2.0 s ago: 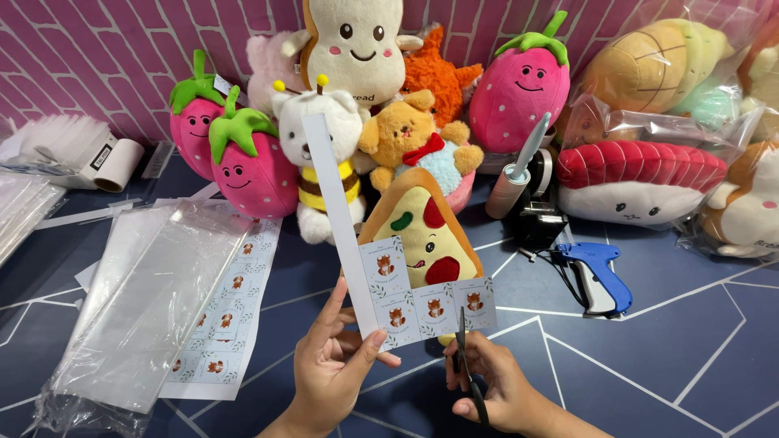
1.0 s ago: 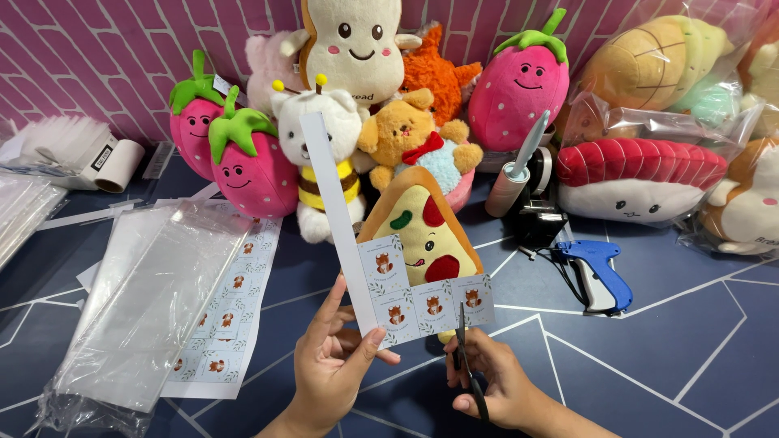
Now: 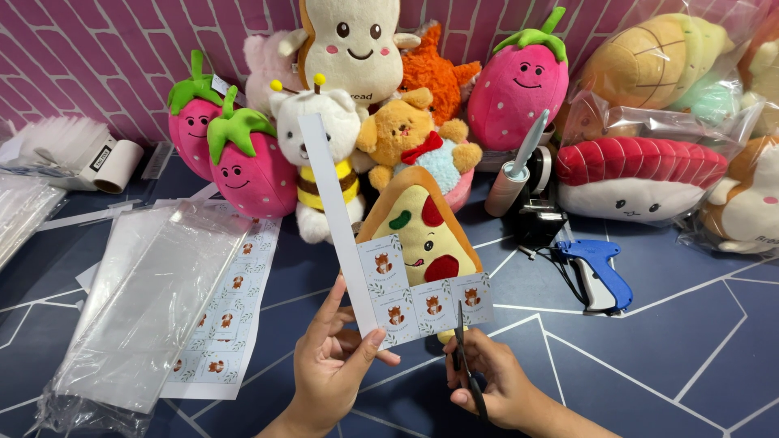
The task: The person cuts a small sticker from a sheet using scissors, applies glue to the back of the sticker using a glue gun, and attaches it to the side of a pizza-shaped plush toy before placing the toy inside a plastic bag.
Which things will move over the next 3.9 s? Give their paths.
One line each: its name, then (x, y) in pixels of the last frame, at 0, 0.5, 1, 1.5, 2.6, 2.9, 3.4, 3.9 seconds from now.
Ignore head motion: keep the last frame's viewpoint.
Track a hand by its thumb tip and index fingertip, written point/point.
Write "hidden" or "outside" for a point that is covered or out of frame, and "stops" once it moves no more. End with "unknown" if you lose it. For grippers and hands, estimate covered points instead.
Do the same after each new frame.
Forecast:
right hand: (452, 397)/(447, 353) (449, 396)/(449, 357) (446, 390)/(449, 358) (446, 386)/(448, 357) (450, 391)/(449, 355) (448, 385)/(449, 356) (446, 382)/(449, 356) (445, 379)/(449, 355)

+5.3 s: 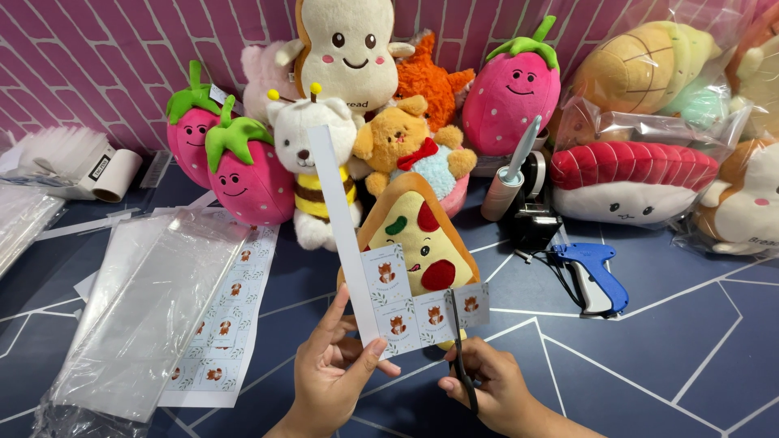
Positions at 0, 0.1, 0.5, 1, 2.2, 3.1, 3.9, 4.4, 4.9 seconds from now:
black-handled scissors: (460, 353) (468, 355) (469, 351) (468, 351) (505, 383) (498, 388) (483, 408) (484, 404) (510, 376)
L-shaped printed sticker sheet: (393, 298) (400, 305) (402, 305) (403, 305) (369, 268) (191, 302) stops
small cut-out fox sticker: hidden (484, 319) (485, 318) (484, 316) (521, 348) (514, 352) (499, 364) (517, 374) (457, 323)
left hand: (384, 347)/(347, 285) (394, 354)/(361, 291) (395, 355)/(364, 292) (396, 355)/(364, 290) (367, 319)/(328, 260) (211, 315)/(190, 281) (503, 353)/(490, 346) (502, 360)/(496, 358) (435, 324)/(436, 318)
right hand: (441, 380)/(451, 364) (448, 383)/(454, 358) (448, 379)/(461, 361) (447, 376)/(464, 363) (478, 396)/(487, 390) (470, 400)/(482, 396) (456, 415)/(470, 407) (459, 417)/(474, 409) (480, 396)/(494, 378)

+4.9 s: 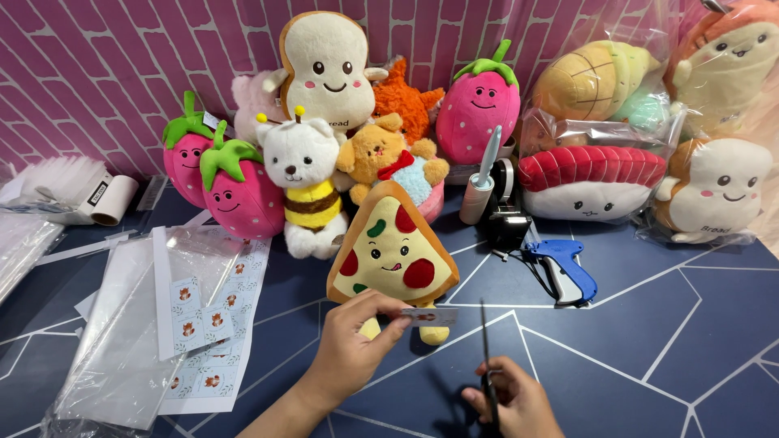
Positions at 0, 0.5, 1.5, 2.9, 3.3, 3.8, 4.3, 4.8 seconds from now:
black-handled scissors: (487, 369) (531, 304) (607, 269) (590, 265) stops
small cut-out fox sticker: (427, 316) (366, 318) (349, 308) (375, 323) (376, 335) stops
blue tagging gun: (565, 266) (565, 266) (565, 266) (444, 329) (440, 335) (435, 345) stops
left hand: (407, 318)/(408, 313) (361, 328)/(344, 329) (344, 321)/(332, 320) (368, 334)/(355, 341) (377, 343)/(364, 338) (373, 343)/(370, 319) (372, 334)/(385, 312) (373, 342)/(387, 320)
right hand: (463, 393)/(477, 376) (524, 323)/(536, 299) (610, 270)/(614, 274) (432, 346)/(414, 332) (426, 345)/(415, 339) (420, 358)/(408, 347) stops

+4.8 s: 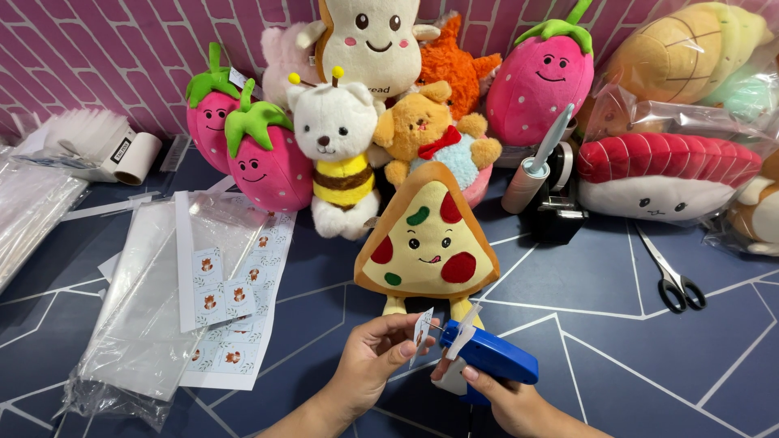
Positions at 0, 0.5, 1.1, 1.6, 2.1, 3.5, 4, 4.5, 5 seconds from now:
small cut-out fox sticker: (421, 335) (423, 331) (424, 340) (438, 343) (438, 342) (495, 274) (489, 292) (491, 289) (484, 298)
blue tagging gun: (487, 356) (486, 359) (488, 366) (482, 367) (489, 354) (530, 277) (527, 286) (531, 285) (525, 291)
pizza slice plush toy: (426, 241) (426, 241) (426, 241) (426, 241) (426, 241) (423, 253) (416, 269) (413, 267) (417, 272)
left hand: (416, 344)/(429, 317) (418, 349)/(427, 316) (428, 358)/(431, 326) (434, 364)/(441, 339) (425, 357)/(438, 333) (389, 279)/(358, 233) (388, 297)/(372, 252) (381, 291)/(370, 259) (387, 295)/(381, 252)
right hand: (465, 365)/(443, 347) (463, 366)/(443, 355) (463, 372)/(439, 374) (460, 377)/(445, 354) (468, 367)/(442, 359) (504, 279)/(498, 275) (514, 292)/(496, 292) (517, 290)/(500, 290) (510, 299)/(497, 302)

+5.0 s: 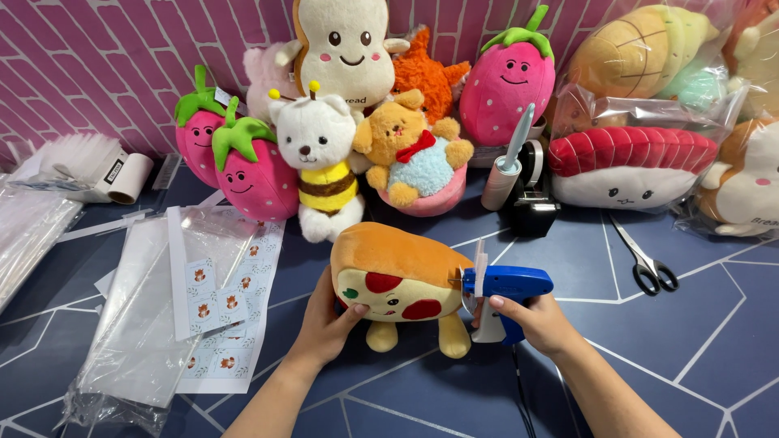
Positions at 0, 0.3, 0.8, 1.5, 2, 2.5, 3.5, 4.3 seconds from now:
small cut-out fox sticker: (465, 299) (466, 304) (486, 304) (466, 348) (473, 351) (454, 347) (442, 299) (459, 350)
blue tagging gun: (505, 291) (506, 296) (545, 309) (538, 344) (539, 331) (517, 335) (508, 294) (520, 325)
pizza slice plush toy: (397, 277) (398, 281) (420, 287) (408, 276) (419, 294) (414, 296) (417, 312) (417, 307)
left hand: (367, 301)/(362, 260) (368, 304)/(367, 269) (381, 316)/(386, 279) (422, 308)/(402, 276) (430, 338)/(422, 300) (425, 336)/(419, 309) (427, 342)/(411, 293) (420, 305)/(410, 278)
right hand: (489, 299)/(478, 303) (492, 308)/(475, 304) (516, 324)/(508, 319) (506, 355)/(491, 310) (506, 342)/(508, 338) (484, 342)/(481, 333) (475, 299)/(474, 295) (487, 340)/(494, 342)

